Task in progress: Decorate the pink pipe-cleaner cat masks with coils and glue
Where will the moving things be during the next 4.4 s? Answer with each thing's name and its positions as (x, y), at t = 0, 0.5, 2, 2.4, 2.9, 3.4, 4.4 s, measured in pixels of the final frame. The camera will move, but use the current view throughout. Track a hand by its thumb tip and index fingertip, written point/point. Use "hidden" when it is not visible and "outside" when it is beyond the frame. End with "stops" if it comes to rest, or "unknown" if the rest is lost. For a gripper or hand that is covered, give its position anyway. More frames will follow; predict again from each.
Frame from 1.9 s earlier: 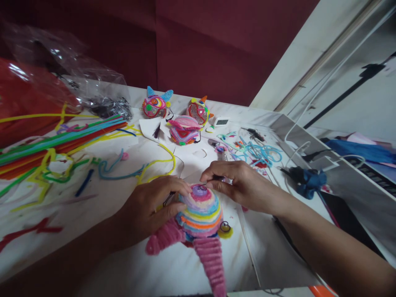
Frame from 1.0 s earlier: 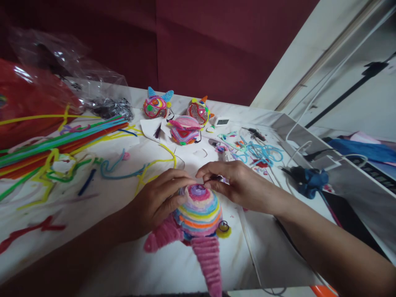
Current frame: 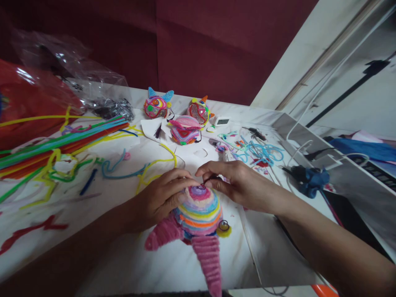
right hand: (207, 181)/(195, 181) (209, 183)/(195, 184) (214, 194)/(202, 194) (215, 197)/(202, 195) (214, 197)/(204, 195) (214, 195)/(202, 195) (213, 196)/(200, 194)

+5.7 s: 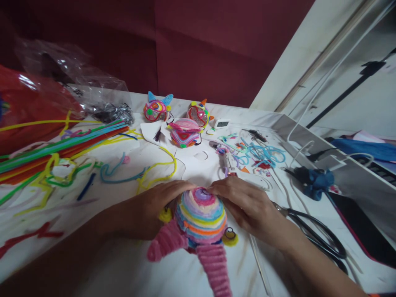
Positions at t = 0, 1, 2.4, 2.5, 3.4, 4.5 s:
left hand: (189, 235)/(199, 192) (186, 223)/(198, 192) (189, 231)/(201, 191) stops
right hand: (218, 202)/(204, 195) (219, 197)/(202, 192) (220, 196)/(204, 179) (221, 195)/(203, 179) (222, 198)/(206, 181) (224, 195)/(211, 190)

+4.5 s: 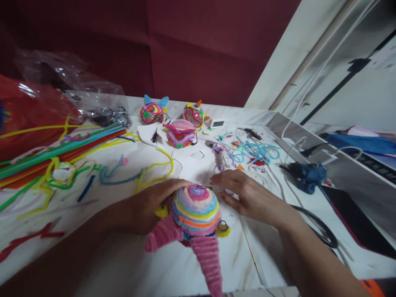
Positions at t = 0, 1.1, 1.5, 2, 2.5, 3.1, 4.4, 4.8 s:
left hand: (186, 227)/(193, 189) (176, 221)/(187, 182) (168, 214)/(180, 171) (152, 186)/(169, 159) (148, 179)/(162, 155) stops
right hand: (219, 191)/(206, 187) (224, 174)/(211, 173) (227, 171)/(212, 171) (228, 167)/(218, 167) (228, 168)/(220, 165) (229, 168)/(221, 164) (229, 168)/(221, 162) (226, 168)/(220, 164)

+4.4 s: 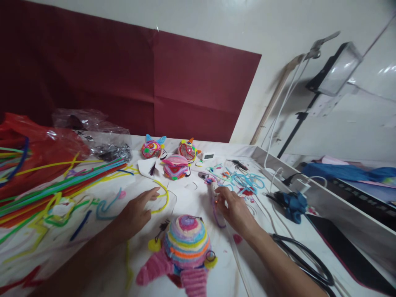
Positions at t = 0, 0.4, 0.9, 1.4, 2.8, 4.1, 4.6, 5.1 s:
left hand: (146, 211)/(158, 189) (146, 211)/(160, 190) (146, 213)/(161, 191) (146, 214)/(160, 191) (164, 218)/(172, 210) (164, 212)/(170, 208) stops
right hand: (221, 199)/(213, 193) (218, 199)/(212, 195) (219, 198)/(213, 199) (220, 198)/(213, 200) (218, 207)/(213, 200) (217, 203)/(217, 195) (212, 200)/(221, 191) (210, 202)/(218, 191)

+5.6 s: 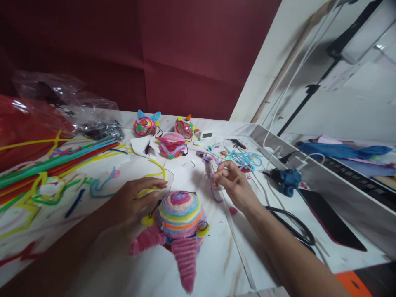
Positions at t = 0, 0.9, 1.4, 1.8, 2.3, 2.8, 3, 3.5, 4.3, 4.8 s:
left hand: (161, 191)/(167, 186) (161, 191)/(167, 186) (161, 191)/(167, 186) (162, 191)/(167, 186) (158, 193)/(166, 187) (157, 220)/(175, 194) (157, 232)/(178, 197) (160, 217)/(172, 186) (164, 221)/(171, 178) (156, 216)/(163, 167)
right hand: (209, 175)/(219, 171) (208, 178)/(217, 171) (212, 172)/(216, 171) (207, 180)/(218, 171) (205, 179)/(205, 182) (215, 209)/(193, 188) (213, 229)/(190, 188) (206, 245)/(186, 188) (205, 230)/(186, 188) (210, 225)/(190, 185)

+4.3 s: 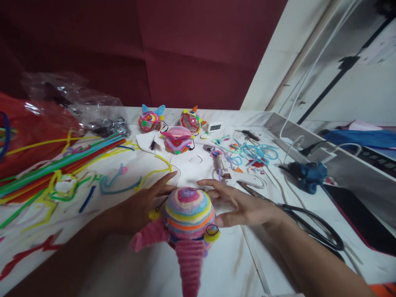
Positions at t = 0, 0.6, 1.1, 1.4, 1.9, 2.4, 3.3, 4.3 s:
rainbow-striped cat mask with pink ears: (189, 217) (189, 213) (184, 204) (176, 195) (168, 163) (177, 118) (166, 111) (149, 110)
left hand: (170, 219)/(177, 175) (160, 215)/(167, 164) (158, 201)/(155, 154) unknown
right hand: (213, 231)/(193, 185) (217, 227)/(196, 182) (214, 213)/(194, 173) (207, 195)/(190, 164) (198, 145)/(191, 148) (203, 102)/(200, 121) (193, 95)/(184, 115) (216, 138)/(208, 149)

